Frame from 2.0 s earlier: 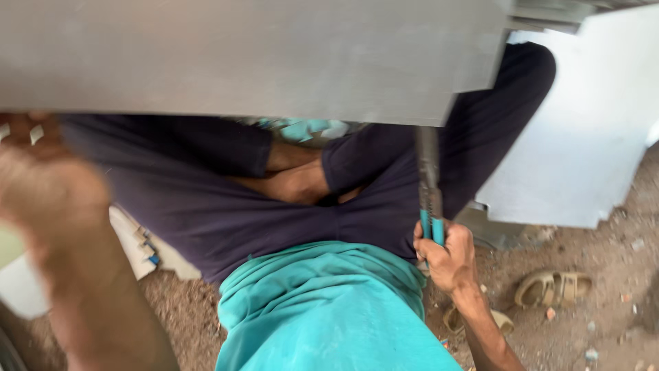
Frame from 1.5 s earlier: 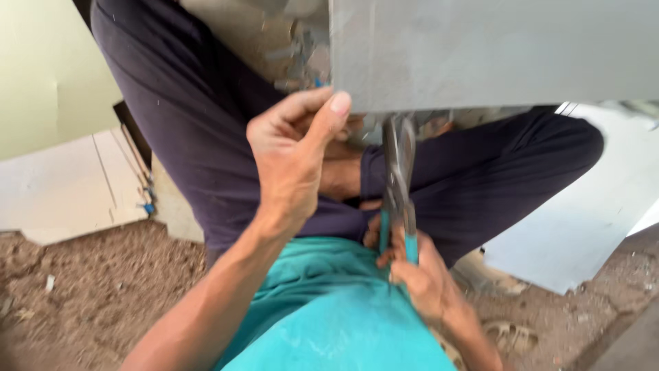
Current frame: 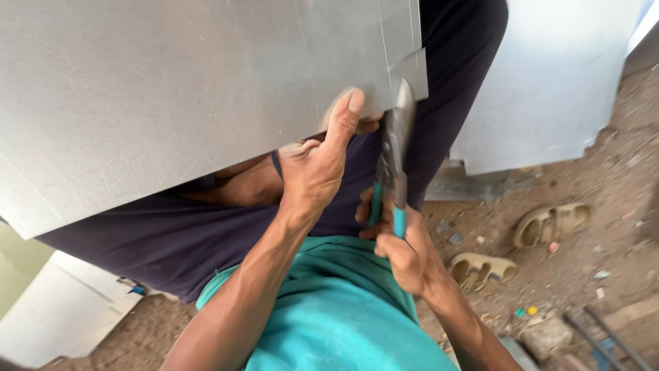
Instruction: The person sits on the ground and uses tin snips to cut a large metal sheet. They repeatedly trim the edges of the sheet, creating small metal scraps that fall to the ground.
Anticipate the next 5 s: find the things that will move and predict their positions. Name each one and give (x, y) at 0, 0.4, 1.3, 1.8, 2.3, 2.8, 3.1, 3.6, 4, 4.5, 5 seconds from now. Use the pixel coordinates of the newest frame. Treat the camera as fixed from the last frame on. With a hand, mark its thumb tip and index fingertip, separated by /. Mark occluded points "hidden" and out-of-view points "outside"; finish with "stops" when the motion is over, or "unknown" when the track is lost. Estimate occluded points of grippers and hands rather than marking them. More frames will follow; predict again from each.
tin snips with teal handles: (393, 167) (396, 157) (389, 168) (327, 185) (317, 181) (321, 178) (393, 178) (408, 149) (410, 148) (435, 167) (420, 164)
large grey metal sheet: (196, 88) (194, 97) (173, 92) outside (367, 18) (370, 18) (292, 45) (217, 79) (221, 81) (189, 47) (451, 65)
left hand: (358, 107)/(360, 95) (366, 110)/(365, 97) (216, 138)/(217, 145) (205, 167)/(217, 152) (202, 178)/(216, 164) (139, 89)/(182, 134) (278, 109)/(286, 133) (388, 97)/(383, 80) (390, 99)/(385, 87) (403, 111)/(384, 93) (463, 196)/(438, 163)
right hand: (387, 243)/(369, 204) (390, 232)/(375, 198) (400, 223)/(395, 221) (355, 268)/(330, 234) (344, 259)/(320, 230) (346, 242)/(343, 240) (388, 254)/(370, 213) (386, 229)/(373, 185) (392, 206)/(389, 194) (417, 213)/(414, 207) (381, 205)/(382, 189)

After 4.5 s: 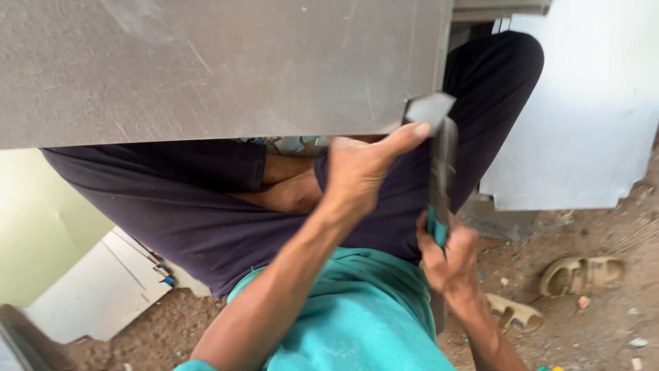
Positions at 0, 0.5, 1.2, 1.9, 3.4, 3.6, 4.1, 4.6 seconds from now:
tin snips with teal handles: (441, 185) (426, 183) (408, 180) (379, 175) (315, 161) (381, 147) (371, 140) (377, 134)
large grey metal sheet: (221, 67) (460, 94) (543, 105) stops
large mottled grey metal sheet: hidden outside outside outside (187, 21) (150, 56) (193, 54) (187, 59)
left hand: (409, 128)/(393, 112) (466, 213)/(443, 182) outside (130, 132)/(143, 132) (123, 67)/(173, 112) (300, 92)/(303, 92) (346, 79)/(346, 71) (349, 82)/(348, 69)
right hand: (422, 230)/(419, 224) (388, 222)/(389, 207) (400, 229)/(386, 224) (372, 234)/(360, 228) (347, 214)/(334, 205) (369, 223)/(352, 181) (355, 215)/(343, 171) (357, 208)/(348, 200)

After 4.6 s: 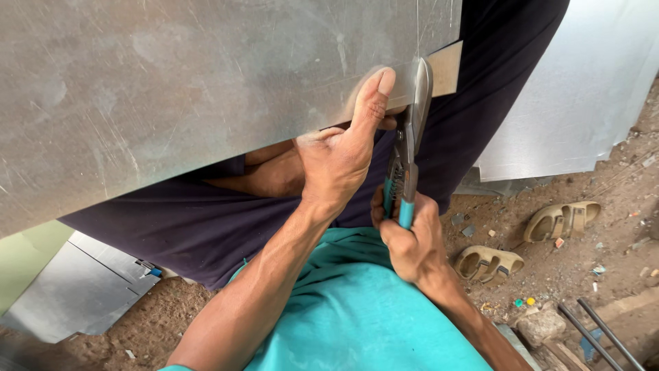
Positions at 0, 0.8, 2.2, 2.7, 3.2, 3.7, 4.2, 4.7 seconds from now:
tin snips with teal handles: (409, 144) (379, 178) (383, 124) (376, 175) (350, 198) (316, 199) (326, 192) (421, 187)
large mottled grey metal sheet: (206, 82) (126, 100) (106, 196) (145, 47) outside (269, 51) (250, 73) (177, 69)
left hand: (386, 97)/(383, 78) (84, 165)/(98, 148) (132, 301)/(179, 287) (152, 227)/(177, 200) (205, 174)/(213, 156) (210, 183)/(221, 167) (174, 153)/(199, 167) (303, 116)/(307, 148)
right hand: (387, 226)/(376, 214) (392, 230)/(388, 229) (399, 179)/(388, 173) (394, 225)/(385, 219) (376, 272)/(357, 248) (335, 293)/(308, 235) (342, 260)/(337, 259) (409, 262)/(394, 220)

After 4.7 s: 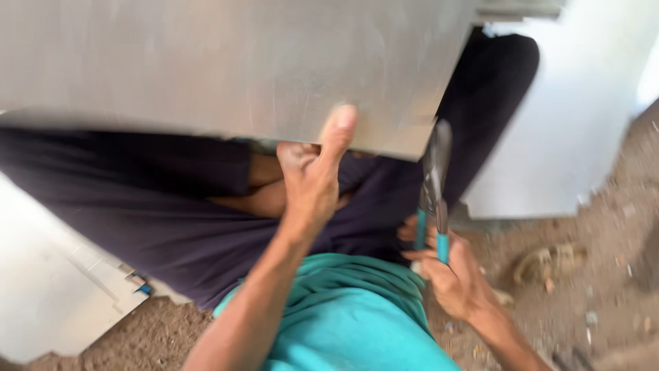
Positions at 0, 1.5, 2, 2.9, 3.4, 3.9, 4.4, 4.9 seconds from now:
tin snips with teal handles: (432, 191) (451, 198) (388, 195) (305, 187) (322, 182) (403, 164) (385, 161) (392, 161)
large mottled grey metal sheet: (237, 64) (192, 90) (196, 80) (235, 96) (260, 72) (185, 104) (204, 101) (181, 100)
left hand: (345, 114)/(341, 145) (424, 120)/(400, 102) (67, 188)/(93, 176) (195, 197)/(204, 181) (118, 112)/(169, 144) (344, 109)/(343, 97) (358, 112)/(355, 96) (325, 94)/(325, 83)
right hand: (422, 260)/(406, 222) (428, 236)/(422, 231) (392, 255)/(379, 250) (334, 263)/(313, 240) (355, 238)/(347, 232) (385, 248)/(364, 205) (374, 237)/(357, 191) (405, 192)/(409, 197)

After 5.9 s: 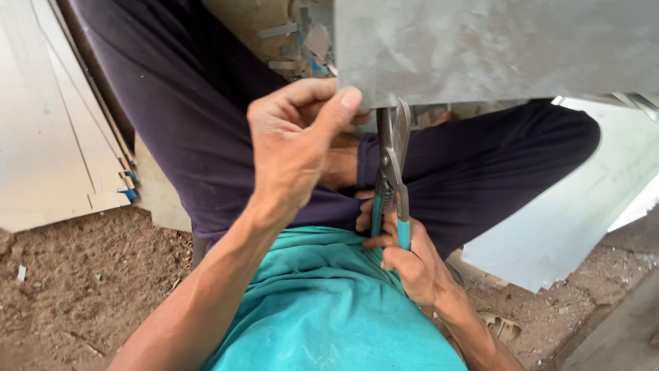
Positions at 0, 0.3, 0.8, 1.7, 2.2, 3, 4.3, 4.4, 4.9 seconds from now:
tin snips with teal handles: (392, 173) (385, 159) (383, 155) (486, 187) (498, 185) (428, 212) (428, 206) (433, 206) (383, 171)
large mottled grey metal sheet: (494, 49) (490, 54) (480, 55) (325, 43) (323, 41) outside (574, 193) stops
left hand: (344, 100)/(345, 97) (345, 103)/(347, 98) (341, 21)/(334, 59) (502, 140)/(495, 130) (501, 145)/(495, 133) (431, 128)/(420, 101) (387, 58)/outside (376, 57)/outside (337, 73)/(335, 64)
right hand: (390, 258)/(365, 204) (383, 243)/(358, 194) (383, 227)/(369, 222) (451, 242)/(443, 203) (461, 228)/(451, 220) (405, 253)/(397, 244) (405, 249)/(394, 237) (410, 248)/(403, 234) (385, 248)/(355, 208)

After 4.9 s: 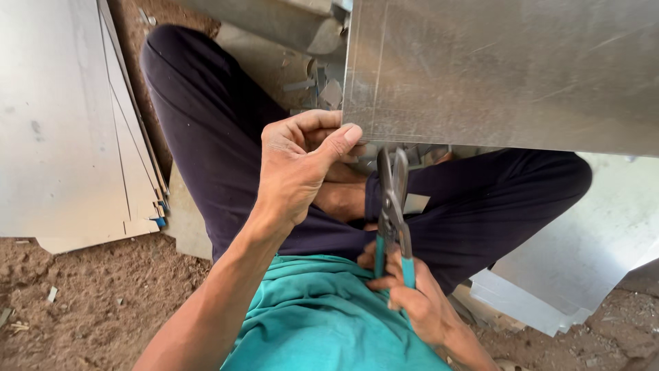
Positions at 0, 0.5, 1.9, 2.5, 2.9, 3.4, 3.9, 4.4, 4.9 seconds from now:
tin snips with teal handles: (392, 216) (387, 192) (478, 225) (462, 237) (485, 241) (416, 226) (419, 206) (424, 211) (489, 242)
large scratched shiny metal sheet: (505, 72) (475, 94) (380, 86) (400, 84) (374, 66) (513, 102) (507, 114) (499, 117) (376, 78)
left hand: (350, 132)/(350, 123) (359, 129)/(362, 126) (489, 177)/(484, 165) (521, 159)/(493, 146) (504, 198)/(500, 183) (379, 144)/(388, 144) (386, 152)/(391, 151) (400, 100)/(385, 121) (482, 152)/(483, 153)
right hand: (391, 293)/(365, 250) (379, 267)/(360, 232) (443, 284)/(435, 238) (454, 273)/(453, 273) (451, 283)/(444, 278) (415, 301)/(396, 268) (413, 284)/(395, 237) (417, 270)/(407, 265) (451, 293)/(448, 251)

